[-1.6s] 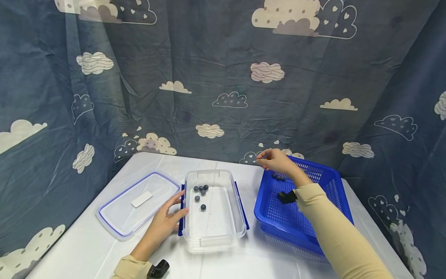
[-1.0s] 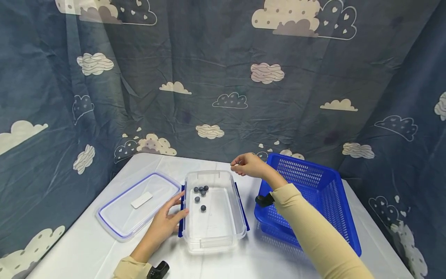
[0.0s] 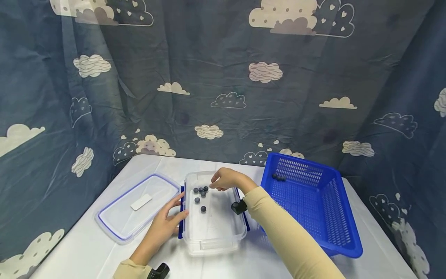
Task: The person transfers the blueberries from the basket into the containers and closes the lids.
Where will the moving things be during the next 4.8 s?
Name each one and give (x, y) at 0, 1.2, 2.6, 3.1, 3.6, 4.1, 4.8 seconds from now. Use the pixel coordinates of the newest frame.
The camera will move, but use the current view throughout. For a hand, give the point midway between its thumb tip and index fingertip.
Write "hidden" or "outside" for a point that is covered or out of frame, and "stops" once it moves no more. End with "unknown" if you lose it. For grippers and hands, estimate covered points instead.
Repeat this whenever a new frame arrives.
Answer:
right hand: (218, 186) (217, 178) (229, 167) (244, 163) (264, 160) (285, 166) (289, 179)

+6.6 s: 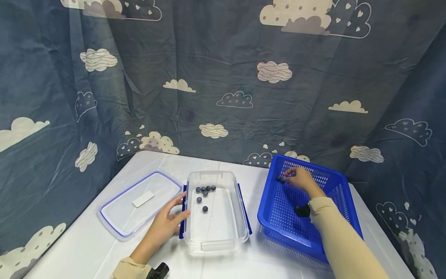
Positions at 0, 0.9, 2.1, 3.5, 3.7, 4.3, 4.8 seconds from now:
blueberry: (284, 177) (285, 175) (274, 169) (231, 176) (225, 178) (213, 187) (208, 190)
right hand: (291, 178) (291, 176) (279, 170) (236, 177) (231, 180) (219, 188) (217, 191)

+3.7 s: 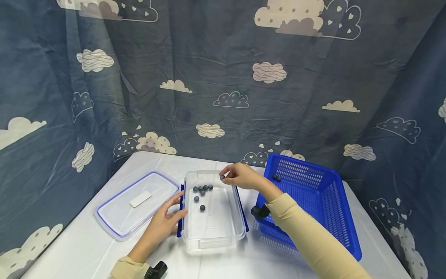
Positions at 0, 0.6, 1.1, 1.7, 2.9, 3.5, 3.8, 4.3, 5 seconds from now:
blueberry: (222, 177) (210, 185) (206, 188) (200, 197) stops
right hand: (228, 179) (216, 186) (214, 190) (214, 189) (234, 174) (271, 162) (282, 168) unknown

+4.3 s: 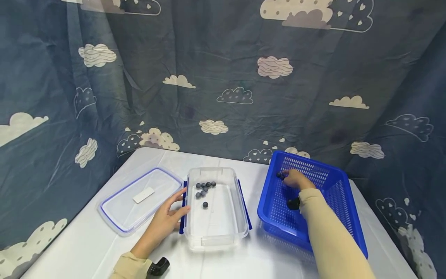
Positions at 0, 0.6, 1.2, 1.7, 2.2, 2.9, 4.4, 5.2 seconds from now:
blueberry: (282, 176) (283, 175) (284, 175) (285, 177) (286, 177) (279, 171) (247, 164) (213, 186)

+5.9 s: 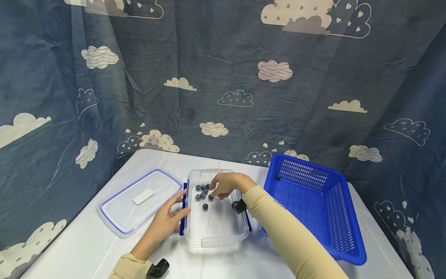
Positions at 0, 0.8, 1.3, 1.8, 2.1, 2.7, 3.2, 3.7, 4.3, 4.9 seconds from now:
right hand: (218, 192) (245, 165) (261, 161) (275, 157) (284, 161) (286, 175) (285, 177) (284, 177) (285, 179) (289, 177)

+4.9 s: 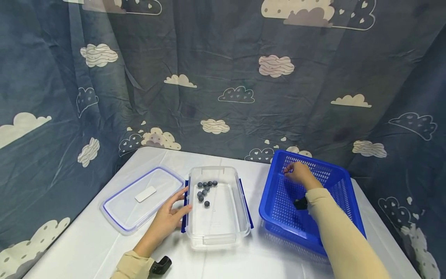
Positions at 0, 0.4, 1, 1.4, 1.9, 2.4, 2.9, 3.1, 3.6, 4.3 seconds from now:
blueberry: (284, 173) (282, 168) (263, 162) (240, 170) (224, 181) (217, 189) (216, 190) (213, 197) (205, 199) (205, 199)
left hand: (197, 195) (197, 195) (197, 195) (197, 195) (197, 195) (197, 195) (197, 195) (197, 195) (193, 193) (154, 181)
right hand: (291, 174) (287, 169) (269, 163) (247, 171) (230, 182) (223, 190) (221, 192) (220, 192) (212, 192) (168, 202)

